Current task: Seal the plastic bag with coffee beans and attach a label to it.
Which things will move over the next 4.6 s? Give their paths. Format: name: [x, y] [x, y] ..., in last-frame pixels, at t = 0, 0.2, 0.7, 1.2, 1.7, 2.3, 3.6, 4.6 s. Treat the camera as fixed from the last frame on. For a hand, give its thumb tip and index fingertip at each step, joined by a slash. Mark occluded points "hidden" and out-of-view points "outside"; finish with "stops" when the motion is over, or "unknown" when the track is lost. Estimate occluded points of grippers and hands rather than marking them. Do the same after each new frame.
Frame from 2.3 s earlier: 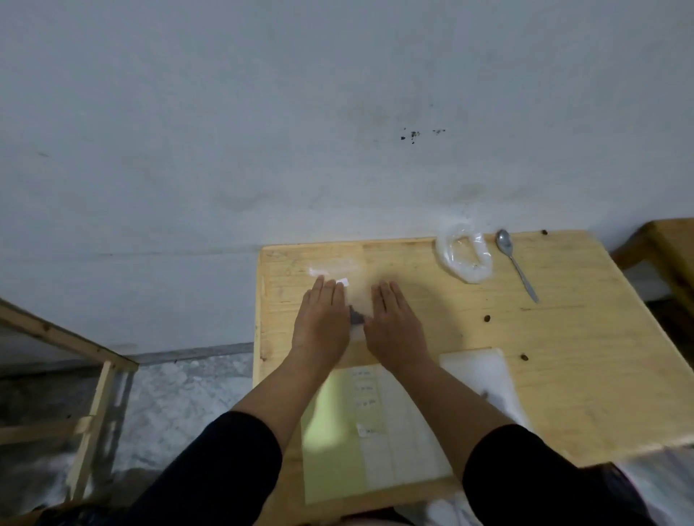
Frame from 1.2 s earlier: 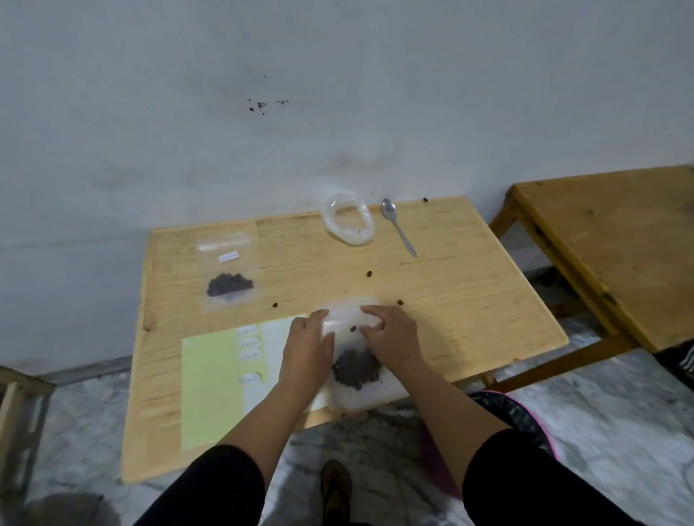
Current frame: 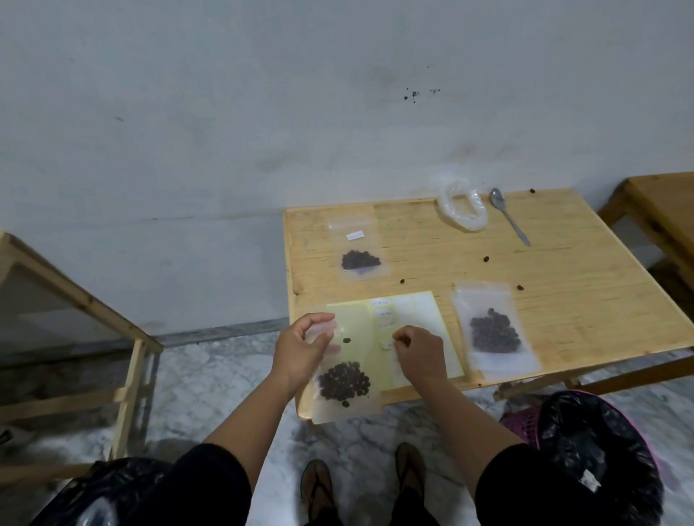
clear zip bag of coffee beans: [344, 371] [340, 363] [352, 327] [343, 317] [359, 312] [363, 262] [361, 247] [355, 237]
clear zip bag of coffee beans: [493, 329] [493, 329] [493, 329] [493, 329] [493, 329] [493, 329] [493, 329] [464, 340]
small white label sticker: [388, 345] [380, 310] [347, 278] [340, 265] [348, 263] [352, 229] stops
left hand: [331, 329]/[335, 317] [327, 320]/[331, 307] [341, 280]/[342, 267] [331, 266]/[330, 253] [347, 261]/[346, 257] [341, 219]/[344, 212] [349, 260]/[342, 229] [479, 310]/[465, 288]
right hand: [400, 339]/[395, 336] [393, 313]/[389, 310] [356, 276]/[353, 274] [346, 272]/[346, 259] [353, 260]/[353, 256] [369, 242]/[366, 242] [375, 248]/[380, 221] [505, 313]/[511, 298]

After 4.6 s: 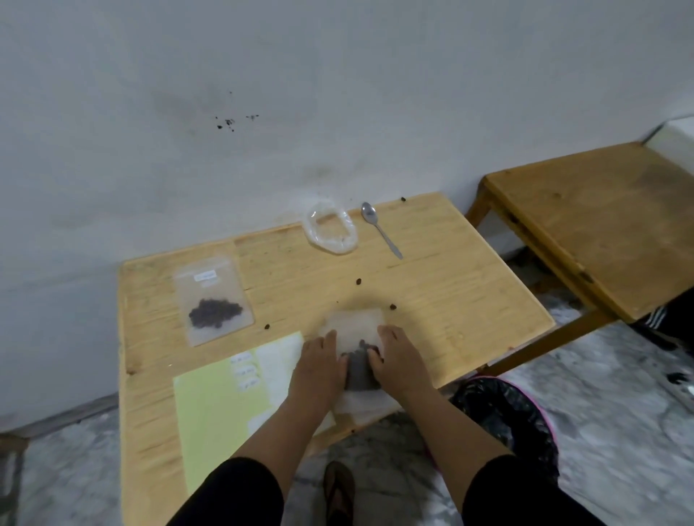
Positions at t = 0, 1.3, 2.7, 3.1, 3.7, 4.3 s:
clear zip bag of coffee beans: [360, 363] [207, 427] [196, 378] [196, 386] [202, 367] [219, 302]
small white label sticker: [248, 382] hidden [157, 343] [151, 359] [175, 325] [200, 268]
left hand: [345, 347]/[332, 323] [160, 414]/[157, 400] [139, 361]/[138, 340] [146, 363]/[145, 342] [163, 329]/[172, 311] [194, 282]/[182, 269]
right hand: [371, 344]/[379, 325] [253, 375]/[255, 361] [173, 347]/[168, 334] [150, 358]/[144, 349] [181, 328]/[179, 318] [221, 282]/[220, 278]

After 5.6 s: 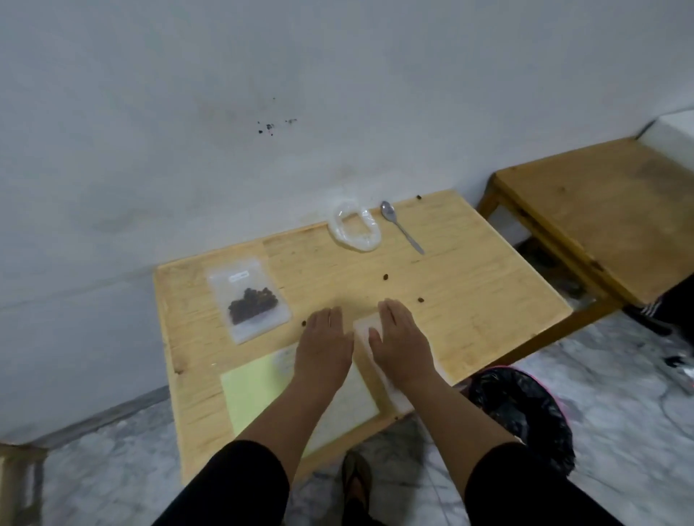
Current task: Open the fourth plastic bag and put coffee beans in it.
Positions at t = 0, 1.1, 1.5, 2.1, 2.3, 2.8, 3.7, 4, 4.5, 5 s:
clear zip bag of coffee beans: [382, 363] [304, 393] [234, 435] [247, 420] [247, 419] [228, 408] [241, 366] [251, 321] [247, 298] [247, 298]
small white label sticker: hidden hidden hidden [235, 371] [237, 369] [219, 361] [228, 324] [241, 289] [234, 271] [236, 275]
left hand: [351, 332]/[337, 308] [285, 356]/[284, 340] [211, 395]/[210, 382] [222, 380]/[220, 358] [228, 372]/[224, 352] [213, 362]/[207, 341] [222, 330]/[230, 306] [234, 293]/[237, 282] [225, 277]/[209, 263] [222, 277]/[210, 264]
right hand: [372, 334]/[382, 311] [315, 350]/[316, 345] [300, 365]/[300, 368] [252, 365]/[249, 369] [252, 364]/[252, 365] [231, 368]/[228, 361] [237, 330]/[233, 323] [253, 281]/[249, 276] [248, 273]/[243, 263] [250, 283]/[261, 287]

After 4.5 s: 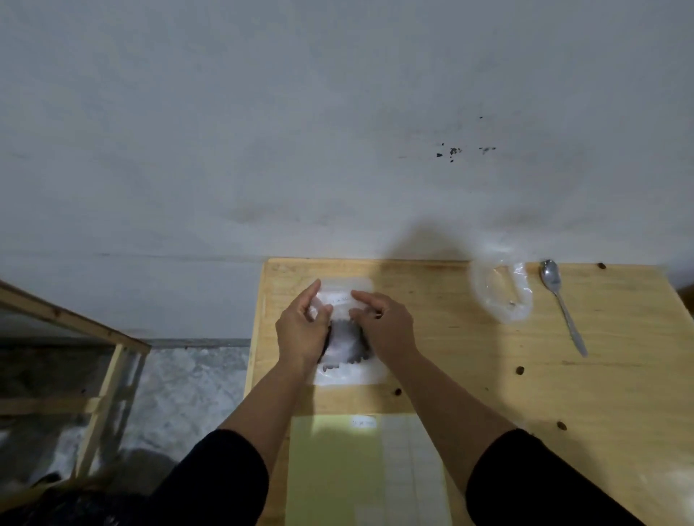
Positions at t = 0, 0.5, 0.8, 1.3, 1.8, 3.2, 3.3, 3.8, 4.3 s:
clear zip bag of coffee beans: [508, 481] [508, 481] [508, 481] [508, 481] [494, 496] [291, 494] [291, 490] [313, 473] [304, 481]
small white label sticker: [364, 423] [364, 423] [364, 423] [364, 423] [364, 423] [363, 422] [359, 425] [308, 429] [305, 430]
left hand: [329, 304]/[317, 280] [326, 305]/[317, 283] [350, 326]/[352, 303] [474, 479]/[472, 431] [494, 479]/[489, 442] [278, 462]/[280, 433] [278, 459]/[278, 425] [302, 440]/[303, 395] [293, 426]/[295, 398]
right hand: [355, 309]/[352, 292] [354, 324]/[362, 325] [377, 370]/[386, 331] [526, 495]/[542, 461] [525, 501]/[531, 470] [372, 429]/[375, 411] [373, 426]/[374, 413] [326, 429]/[328, 423] [320, 439]/[322, 424]

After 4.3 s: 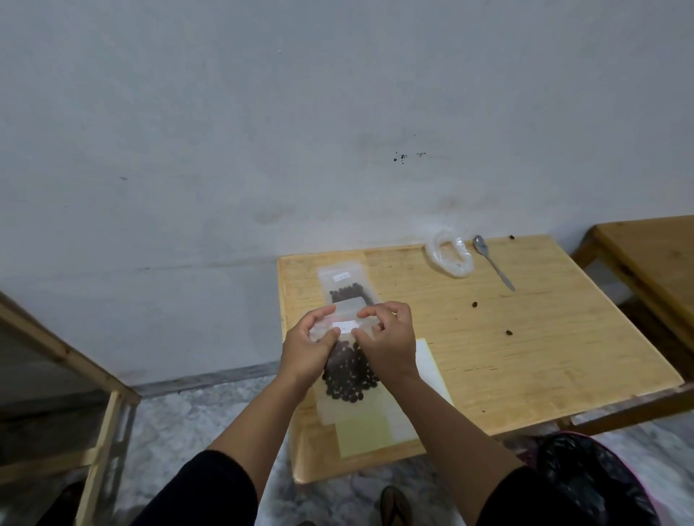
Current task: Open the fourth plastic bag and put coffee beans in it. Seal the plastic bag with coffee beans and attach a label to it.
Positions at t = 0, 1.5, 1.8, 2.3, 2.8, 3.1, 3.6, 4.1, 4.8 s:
clear zip bag of coffee beans: [348, 369] [353, 291] [349, 296] stops
small white label sticker: [345, 326] [346, 268] [345, 274] stops
coffee bean: [509, 333] [509, 333] [509, 333] [509, 333] [509, 333] [509, 333] [509, 333] [509, 333] [512, 314]
left hand: [337, 324]/[336, 306] [339, 284]/[334, 272] [337, 282]/[329, 275] [352, 306]/[346, 293] [380, 370]/[371, 351] [388, 361]/[373, 346] [419, 353]/[407, 339] [458, 328]/[445, 307] [464, 317]/[451, 295]
right hand: [356, 328]/[357, 318] [361, 274]/[360, 271] [362, 279]/[360, 276] [384, 301]/[379, 297] [405, 339]/[405, 328] [398, 331]/[394, 328] [432, 319]/[429, 320] [512, 329]/[514, 324] [513, 315]/[511, 314]

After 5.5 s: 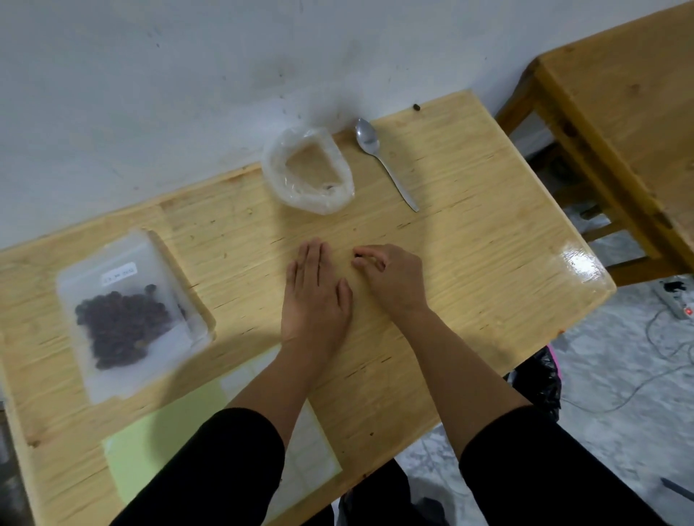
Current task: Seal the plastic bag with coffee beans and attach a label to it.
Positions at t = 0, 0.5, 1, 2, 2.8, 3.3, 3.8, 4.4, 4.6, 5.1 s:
left hand: [341, 277]/[320, 241] [384, 260]/[363, 234] [396, 194]/[370, 170] [396, 196]/[370, 173] [528, 309]/[519, 285] [538, 310]/[528, 285] [566, 279]/[563, 245] [398, 231]/[365, 208] [323, 263]/[295, 247] [305, 259]/[287, 232]
right hand: [355, 256]/[356, 247] [433, 207]/[423, 224] [437, 133]/[432, 130] [430, 124]/[426, 129] [600, 306]/[589, 309] [615, 359]/[617, 353] [635, 309]/[634, 292] [453, 235]/[456, 202] [382, 234]/[388, 206] [329, 211]/[329, 184]

